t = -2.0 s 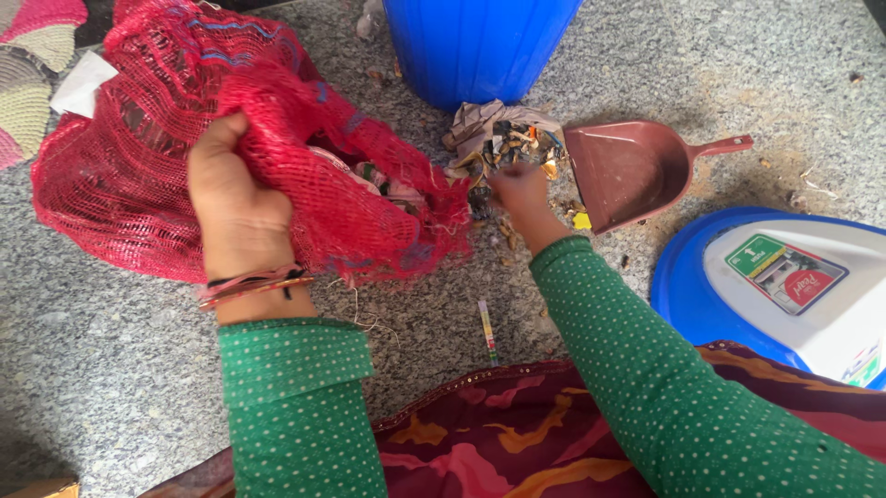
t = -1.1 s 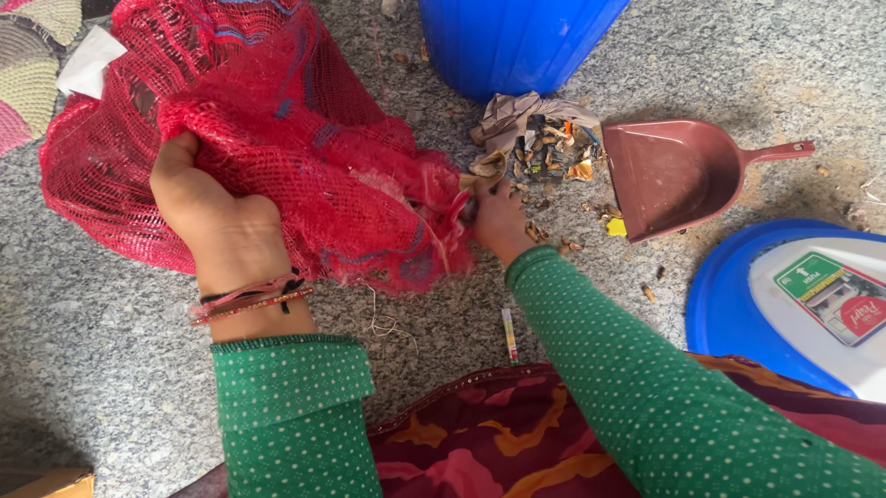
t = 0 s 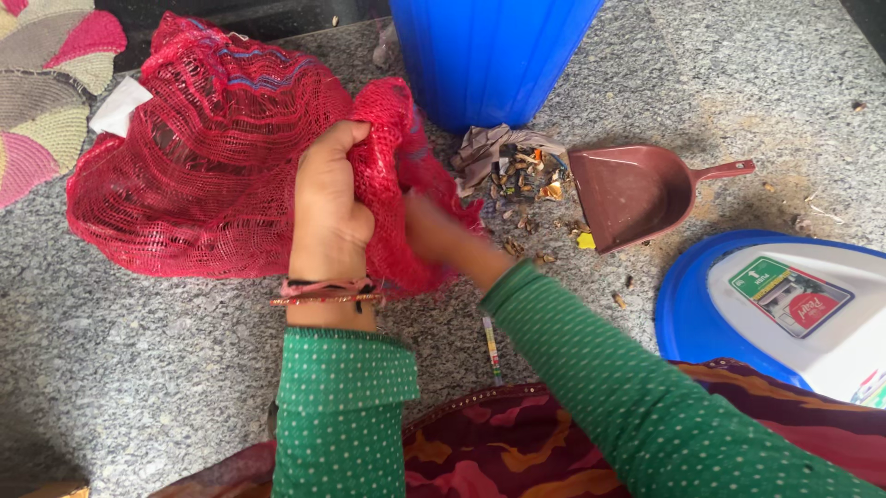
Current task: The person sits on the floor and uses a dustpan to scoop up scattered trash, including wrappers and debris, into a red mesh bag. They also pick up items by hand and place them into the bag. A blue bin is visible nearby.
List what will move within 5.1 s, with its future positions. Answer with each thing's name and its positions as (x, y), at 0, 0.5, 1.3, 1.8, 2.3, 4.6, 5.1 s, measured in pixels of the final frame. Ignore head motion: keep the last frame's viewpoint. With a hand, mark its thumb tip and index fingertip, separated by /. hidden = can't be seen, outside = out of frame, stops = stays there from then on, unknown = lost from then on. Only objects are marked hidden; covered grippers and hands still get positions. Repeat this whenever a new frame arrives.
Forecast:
red mesh bag: (242, 166) (235, 166) (229, 171) (216, 181) (225, 174) hidden (229, 172)
brown plastic dustpan: (633, 194) (633, 194) (633, 194) (633, 194) (633, 194) (557, 174) (506, 133)
crumpled beige paper: (491, 147) (495, 139) (478, 117) (365, 111) hidden hidden hidden
left hand: (356, 125)/(368, 123) (284, 115)/(290, 101) (300, 132)/(303, 122) (291, 138)/(294, 126) (333, 131)/(340, 116) unknown
right hand: (385, 235)/(361, 210) (460, 160)/(468, 158) (489, 121)/(486, 121) (385, 182)/(381, 148) (382, 200)/(365, 179) (594, 205)/(600, 205) (560, 145)/(564, 142)

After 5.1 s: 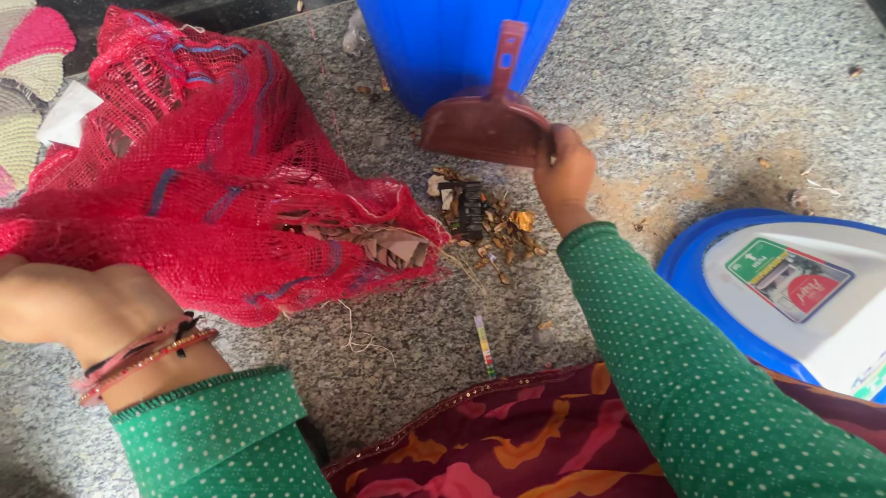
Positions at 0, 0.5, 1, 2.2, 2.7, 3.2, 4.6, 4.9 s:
red mesh bag: (201, 180) (202, 188) (204, 183) (212, 202) (257, 190) (257, 190) (227, 202) (198, 212)
brown plastic dustpan: (487, 127) (467, 165) (484, 162) (644, 156) (631, 180) (559, 172) (535, 157) (487, 192)
small multicolored tube: (485, 344) (485, 344) (485, 344) (485, 344) (544, 275) hidden (472, 322) (472, 322)
black wrapper: (464, 208) (476, 235) (543, 239) (543, 239) (543, 239) (530, 242) (513, 261) (513, 261)
left hand: (24, 250)/(21, 255) (38, 237)/(23, 243) (38, 228)/(14, 221) (287, 148)/(246, 106) (546, 281)/(543, 281) (519, 277)/(491, 259) (398, 218)/(382, 224) (336, 166)/(342, 160)
right hand: (544, 138)/(548, 134) (517, 161)/(521, 156) (543, 174)/(548, 167) (653, 191)/(657, 192) (663, 218)/(668, 215) (613, 192)/(620, 184) (590, 179)/(589, 181) (548, 183)/(547, 185)

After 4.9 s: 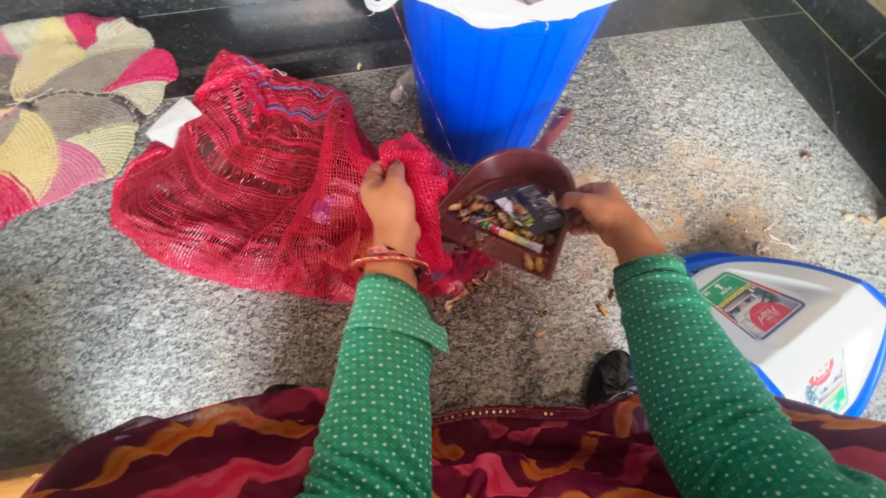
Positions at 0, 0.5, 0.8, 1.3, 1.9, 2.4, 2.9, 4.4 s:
red mesh bag: (284, 187) (274, 183) (276, 185) (289, 172) (302, 169) (299, 180) (293, 180) (282, 175)
brown plastic dustpan: (512, 205) (444, 181) (485, 182) (584, 187) (602, 173) (588, 152) (545, 178) (547, 160)
left hand: (398, 164)/(403, 161) (357, 168)/(356, 158) (326, 178)/(318, 169) (209, 185)/(179, 176) (396, 183)/(353, 175) (535, 255)/(532, 242) (453, 269)/(422, 235) (428, 262)/(391, 233)
right hand: (563, 200)/(562, 204) (459, 176)/(465, 184) (521, 158)/(521, 166) (635, 196)/(637, 202) (628, 205)/(639, 209) (593, 184)/(602, 188) (568, 210)/(575, 208) (573, 195)/(578, 191)

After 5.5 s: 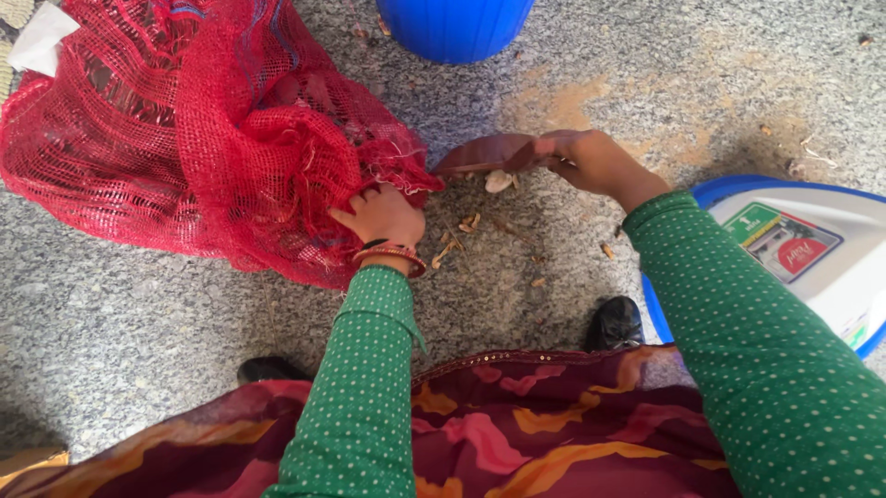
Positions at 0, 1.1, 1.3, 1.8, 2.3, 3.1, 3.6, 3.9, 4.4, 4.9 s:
red mesh bag: (208, 138) (217, 152) (217, 152) (217, 152) (208, 145) (169, 130) (201, 141) (208, 134) (199, 140) (216, 153)
brown plastic dustpan: (491, 152) (502, 177) (493, 194) (512, 188) (509, 95) (306, 49) (326, 35) (505, 103) (522, 144) (521, 191)
small white scrap: (498, 181) (465, 237) (468, 240) (505, 216) (505, 216) (505, 216) hidden hidden hidden hidden
left hand: (413, 213)/(381, 189) (471, 255)/(430, 228) (471, 245)/(436, 222) (449, 188)/(440, 174) (365, 150)/(328, 178) (212, 132)/(222, 128) (107, 160)/(129, 159) (250, 195)/(229, 202) (91, 156)/(107, 138) (17, 0)/outside
right hand: (552, 166)/(546, 153) (550, 198)/(550, 195) (537, 216)/(533, 213) (558, 217)/(551, 213) (565, 143)/(566, 140) (398, 114)/(409, 114) (421, 102)/(436, 101) (516, 141)/(514, 131) (530, 157)/(520, 156) (336, 164)/(332, 151)

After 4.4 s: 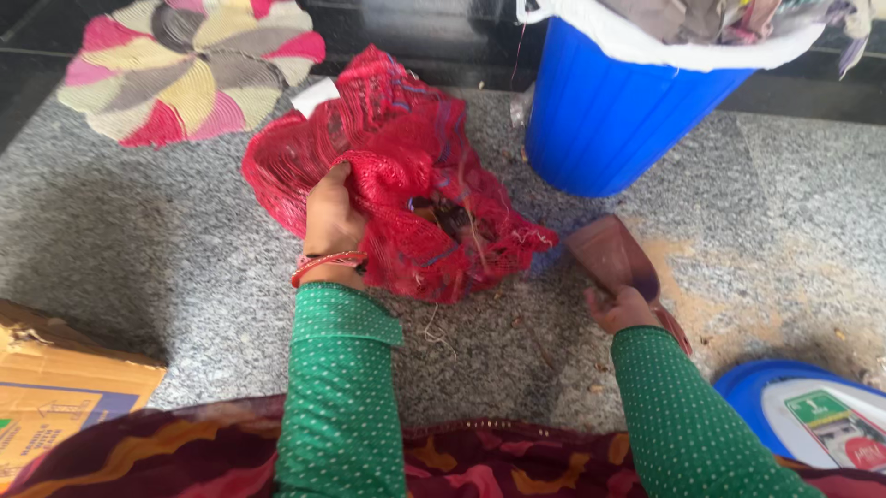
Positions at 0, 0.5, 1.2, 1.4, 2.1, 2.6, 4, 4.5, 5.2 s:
red mesh bag: (388, 180) (403, 188) (424, 157) (412, 159) (383, 154) (372, 141) (394, 166) (384, 141) (297, 114)
brown plastic dustpan: (616, 263) (615, 293) stops
blue bin with white liner: (644, 86) (644, 86) (644, 86) (644, 86) (644, 86) (644, 86) (662, 81) (628, 72) (628, 72)
left hand: (345, 162)/(356, 156) (386, 77)/(396, 79) outside outside outside outside outside outside outside
right hand: (616, 281)/(608, 278) (473, 225)/(472, 216) (428, 67)/(412, 58) (406, 105)/(388, 92) (452, 135)/(467, 125) outside (609, 94)/(634, 73) (502, 137)/(534, 91) (365, 99)/(361, 106)

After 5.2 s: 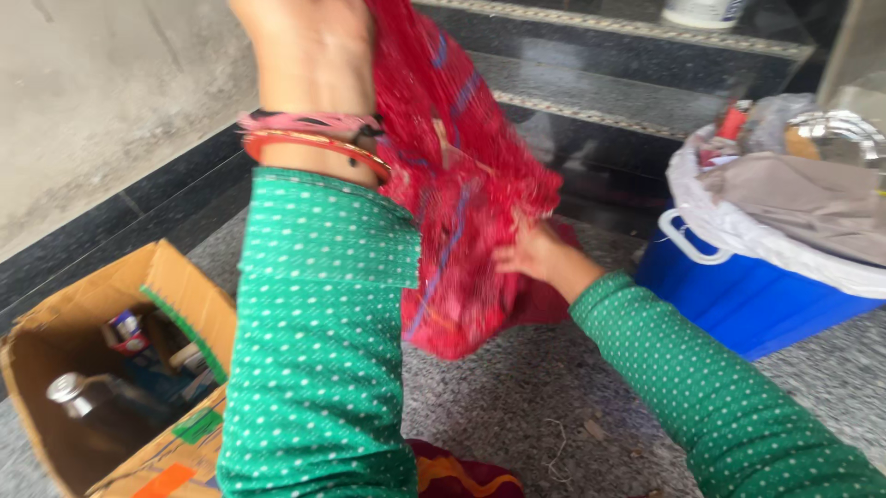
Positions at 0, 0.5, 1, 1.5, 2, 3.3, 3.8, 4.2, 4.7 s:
red mesh bag: (457, 208) (423, 175) (462, 234) (479, 257) (452, 278) (443, 339) (483, 322) (486, 322) (468, 314)
left hand: outside outside (439, 19)/(449, 23) (448, 40)/(460, 43) (367, 100)/(381, 103) (474, 289)/(469, 290) (516, 209)/(527, 214) (499, 251)/(498, 241) (503, 289)/(508, 281)
right hand: (517, 208)/(509, 212) (501, 129)/(473, 123) (584, 161)/(571, 154) (560, 199)/(556, 136) (588, 245)/(586, 239) (606, 360)/(598, 328) (589, 259)/(580, 254) (586, 261)/(587, 248) (585, 256)/(595, 247)

